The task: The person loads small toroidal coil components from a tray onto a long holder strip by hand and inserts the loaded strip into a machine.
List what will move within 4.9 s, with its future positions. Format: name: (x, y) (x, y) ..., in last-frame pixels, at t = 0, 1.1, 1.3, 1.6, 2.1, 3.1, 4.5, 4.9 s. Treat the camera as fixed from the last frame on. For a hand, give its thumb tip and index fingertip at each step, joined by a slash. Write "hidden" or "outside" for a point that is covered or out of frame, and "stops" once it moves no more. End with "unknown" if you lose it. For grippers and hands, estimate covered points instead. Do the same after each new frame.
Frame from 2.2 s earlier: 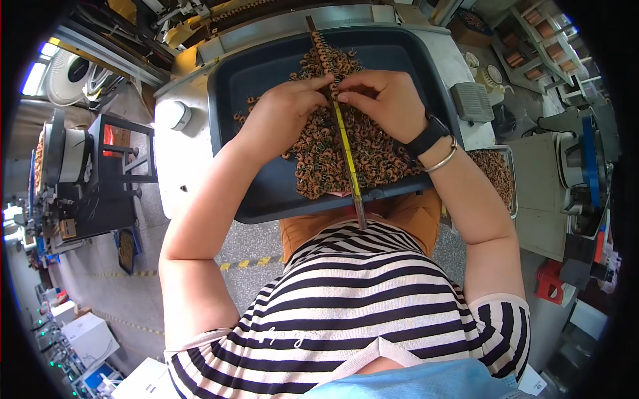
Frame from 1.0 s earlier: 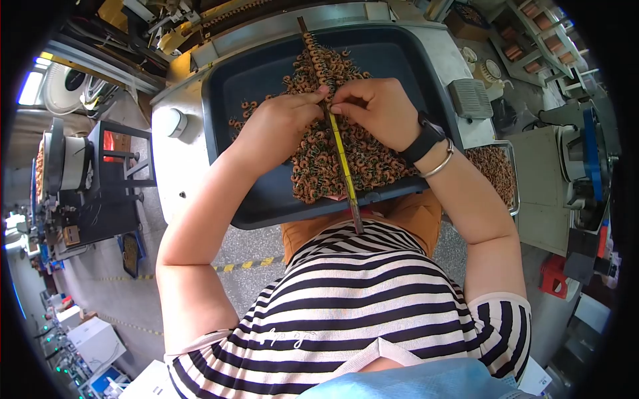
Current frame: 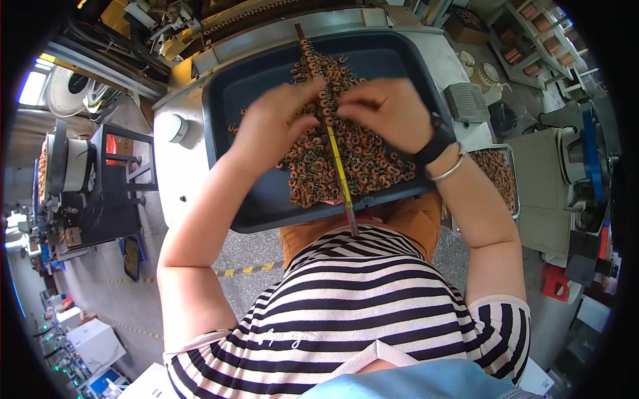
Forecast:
left hand: (306, 118)/(314, 86) (296, 141)/(315, 132) (299, 147)/(315, 137) (303, 142)/(315, 130) (322, 148)/(334, 117) (272, 121)/(278, 107) (307, 158)/(320, 149) (328, 158)/(341, 130)
right hand: (347, 106)/(348, 96) (343, 141)/(340, 135) (341, 139)/(340, 132) (342, 135)/(343, 123) (346, 154)/(347, 146) (370, 80)/(369, 74) (349, 159)/(348, 144) (354, 175)/(352, 164)

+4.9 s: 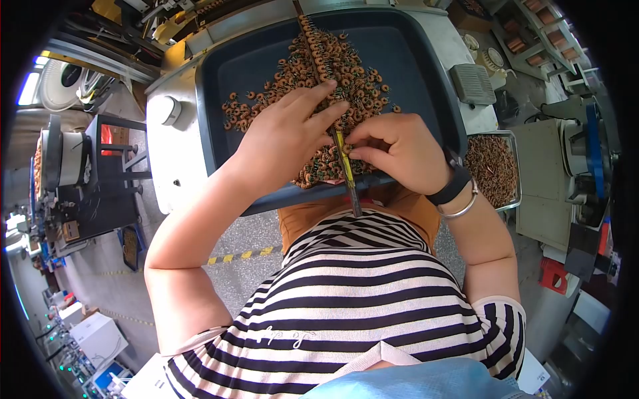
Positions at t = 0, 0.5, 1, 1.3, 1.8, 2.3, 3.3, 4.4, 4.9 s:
left hand: (328, 134)/(343, 104) (327, 139)/(341, 110) (243, 101)/(252, 82) (248, 98)/(250, 90) (297, 128)/(313, 117) (300, 141)/(320, 133) (340, 157)/(339, 142) (318, 159)/(342, 130) (236, 124)/(244, 103)
right hand: (357, 152)/(354, 140) (351, 144)/(351, 135) (383, 65)/(379, 55) (382, 70)/(377, 64) (383, 87)/(379, 80) (356, 159)/(354, 150) (359, 167)/(364, 150) (356, 171)/(357, 157) (393, 115)/(387, 101)

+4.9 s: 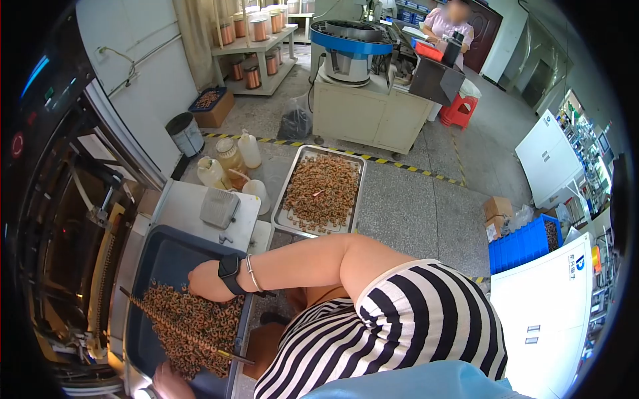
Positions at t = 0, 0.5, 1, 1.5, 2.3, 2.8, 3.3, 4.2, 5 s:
orange-brown coil holder strip: (104, 267) (104, 267) (104, 267) (104, 267) hidden hidden hidden hidden (107, 282)
left hand: (176, 376)/(167, 363) (165, 364)/(164, 361) (158, 363)/(161, 362) (158, 364)/(155, 360) (219, 372)/(213, 364) (218, 371)/(213, 365) (226, 364)/(206, 348) (227, 364)/(208, 347) (95, 347)/(94, 343)
right hand: (210, 294)/(202, 290) (208, 290)/(203, 286) (223, 295)/(209, 284) (219, 292)/(214, 284) (227, 352)/(221, 348) (221, 353)/(214, 345) (232, 355)/(227, 349) (230, 354)/(223, 352) (122, 219)/(118, 208)

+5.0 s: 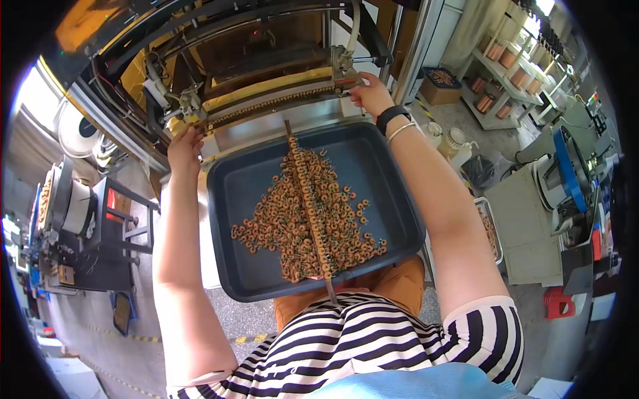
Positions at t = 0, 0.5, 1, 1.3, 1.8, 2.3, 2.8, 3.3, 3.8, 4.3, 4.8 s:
yellow-taped coil holder strip: (310, 207) (310, 207) (310, 207) (309, 213) (352, 202) (325, 183) (273, 102) (273, 102) (278, 105) (276, 101) (289, 99)
orange-brown coil holder strip: (275, 103) (283, 158) (366, 200) (377, 197) (370, 190) stops
left hand: (190, 126)/(192, 122) (185, 131)/(188, 132) (295, 223)/(293, 195) (327, 306)/(323, 305) (326, 312)/(333, 301) (230, 248)/(236, 233) (187, 126)/(189, 125) (192, 129)/(197, 123) (202, 128)/(199, 124) (211, 130)/(208, 123) (217, 132)/(216, 130)
right hand: (354, 86)/(356, 75) (377, 201)/(388, 191) (406, 294)/(404, 291) (400, 283)/(394, 275) (447, 223)/(438, 217) (432, 112)/(419, 111) (360, 76)/(356, 78) (359, 79)/(356, 79) (367, 82)/(359, 71) (353, 83)/(351, 77) (376, 96)/(374, 98)

